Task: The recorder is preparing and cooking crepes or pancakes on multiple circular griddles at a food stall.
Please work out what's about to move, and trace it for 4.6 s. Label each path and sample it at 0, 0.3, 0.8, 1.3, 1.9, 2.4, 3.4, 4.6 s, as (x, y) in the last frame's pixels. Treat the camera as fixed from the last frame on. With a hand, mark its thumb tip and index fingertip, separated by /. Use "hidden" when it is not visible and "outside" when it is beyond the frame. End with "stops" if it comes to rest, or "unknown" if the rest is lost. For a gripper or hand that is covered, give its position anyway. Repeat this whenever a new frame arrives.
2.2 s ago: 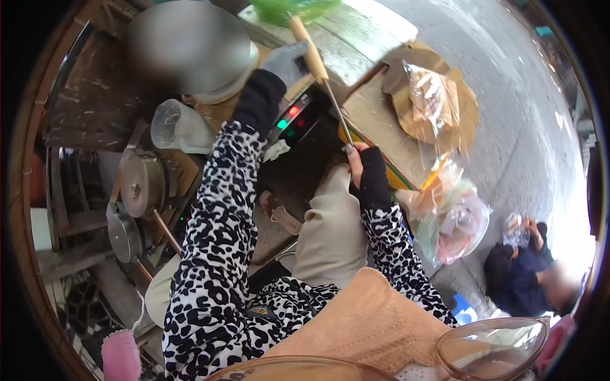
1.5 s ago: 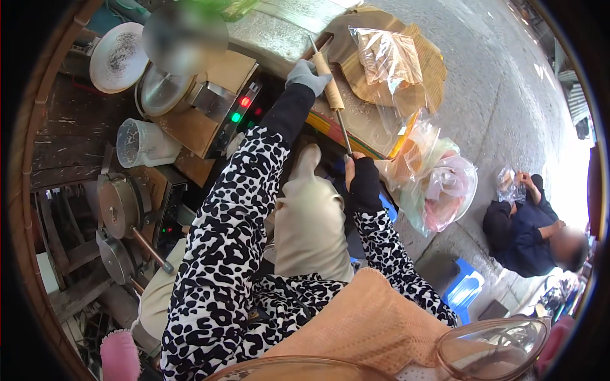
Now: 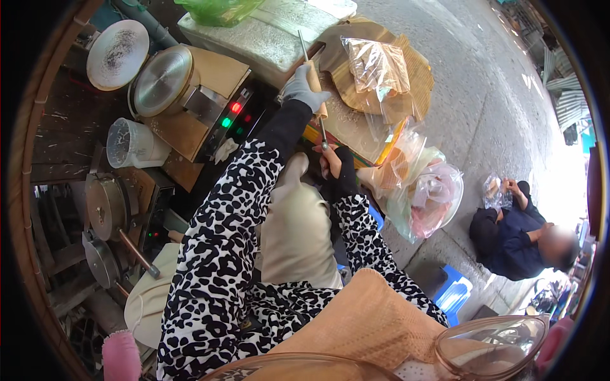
metal rolling rod with rolled crepe: (315, 93) (318, 92) (317, 89) (317, 90) (303, 88) stops
metal ladle: hidden hidden hidden hidden hidden (110, 156) (139, 118) (124, 135)
left hand: (327, 95)/(304, 67) (330, 88)/(309, 64) (321, 84)/(303, 75) (319, 86)/(302, 77) (216, 239)/(208, 231) (183, 321)/(169, 298) (192, 342)/(181, 320) (192, 339)/(184, 323)
right hand: (326, 143)/(315, 150) (326, 140)/(318, 146) (321, 138)/(321, 140) (320, 143)/(325, 144) (328, 145)/(343, 134) (126, 160)/(127, 144) (139, 109)/(141, 106) (123, 134)/(129, 124)

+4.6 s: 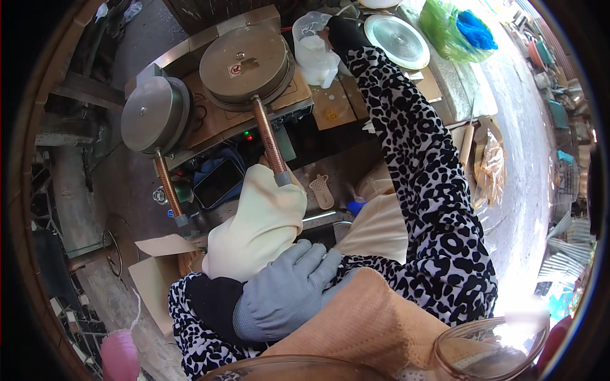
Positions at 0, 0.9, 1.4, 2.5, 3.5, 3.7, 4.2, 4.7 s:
metal ladle: (315, 30) (355, 41) (366, 46) (445, 55) (446, 53) (439, 50) (451, 70) (455, 58)
left hand: (341, 286)/(333, 262) (367, 293)/(350, 265) (368, 294)/(354, 264) (351, 294)/(377, 274) (350, 298)/(376, 274) (346, 293)/(374, 274) stops
right hand: (319, 29)/(328, 28) (402, 25)/(391, 24) (414, 31)/(403, 29) (465, 43)/(467, 48) (466, 48)/(465, 53) (458, 42)/(453, 47) (471, 57)/(462, 54) (467, 50)/(462, 49)

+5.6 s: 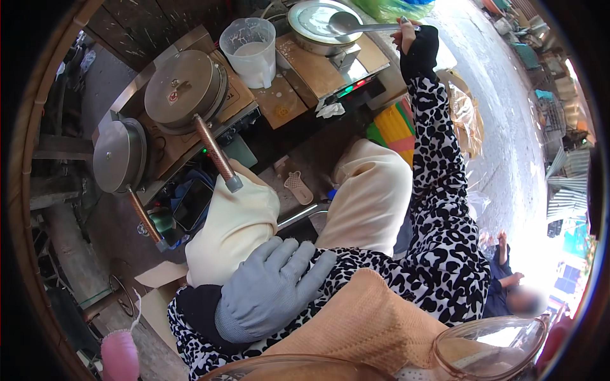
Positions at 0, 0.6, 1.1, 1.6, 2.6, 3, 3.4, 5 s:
metal ladle: (360, 27) (342, 8) (336, 21) (359, 9) (222, 42) stops
plain round griddle lid with copper handle: (116, 154) (116, 154) (116, 154) (116, 154) (116, 154) (112, 157) (96, 137) (118, 155)
left hand: (308, 283)/(325, 254) (307, 284)/(328, 253) (307, 284)/(327, 257) (305, 285)/(324, 261) (300, 281)/(317, 255) (149, 232)/(142, 227) (24, 195)/(30, 182) (193, 157)/(222, 152)
right hand: (404, 18)/(396, 18) (376, 3)/(374, 3) (380, 12)/(372, 14) (421, 11)/(409, 10) (304, 80)/(288, 75) (297, 145)/(282, 138) (307, 135)/(295, 129) (306, 143)/(301, 142)

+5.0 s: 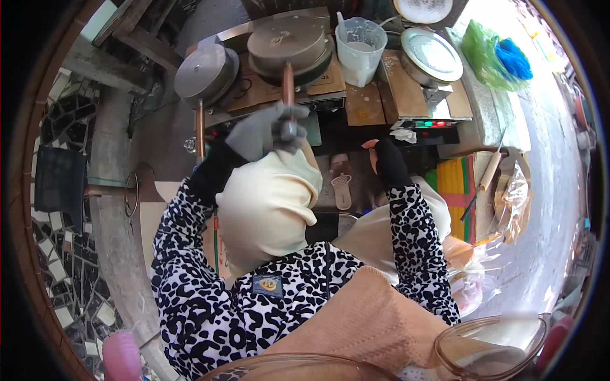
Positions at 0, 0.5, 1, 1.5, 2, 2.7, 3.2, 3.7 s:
left hand: (276, 100)/(300, 112) (367, 133)/(431, 105) (436, 378)/(484, 323) outside/(422, 326) (117, 354)/(90, 362) (357, 219)/(360, 212) (347, 193)/(357, 190) (340, 197)/(347, 195)
right hand: (371, 149)/(368, 146) (369, 152)/(366, 147) (374, 152)/(370, 151) (369, 151)/(366, 149) (371, 154)/(366, 151) (353, 146)/(339, 147) (353, 143)/(354, 158) (339, 149)/(335, 160)

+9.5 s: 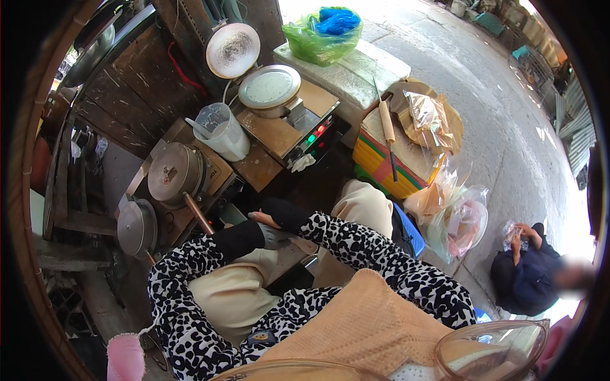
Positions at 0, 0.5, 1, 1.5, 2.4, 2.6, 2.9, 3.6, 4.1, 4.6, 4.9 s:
shiny griddle lid with black handle: (233, 50) (233, 50) (233, 50) (233, 50) (259, 51) (256, 58) (260, 72) (261, 74) stops
left hand: (286, 243)/(293, 236) (281, 231)/(288, 222) (285, 212)/(289, 202) (245, 102)/(245, 93) (275, 22)/(271, 22) (298, 83)/(299, 78) (308, 119)/(314, 113) (274, 225)/(278, 200) (275, 224)/(277, 201) (271, 223)/(273, 200) (273, 223)/(272, 199)
right hand: (251, 214)/(265, 221) (254, 209)/(259, 210) (239, 200)/(244, 198) (255, 167)/(256, 180) (291, 146)/(292, 146) (334, 113)/(322, 115) (334, 118)/(325, 127) (333, 125)/(324, 130) (335, 125)/(326, 132) stops

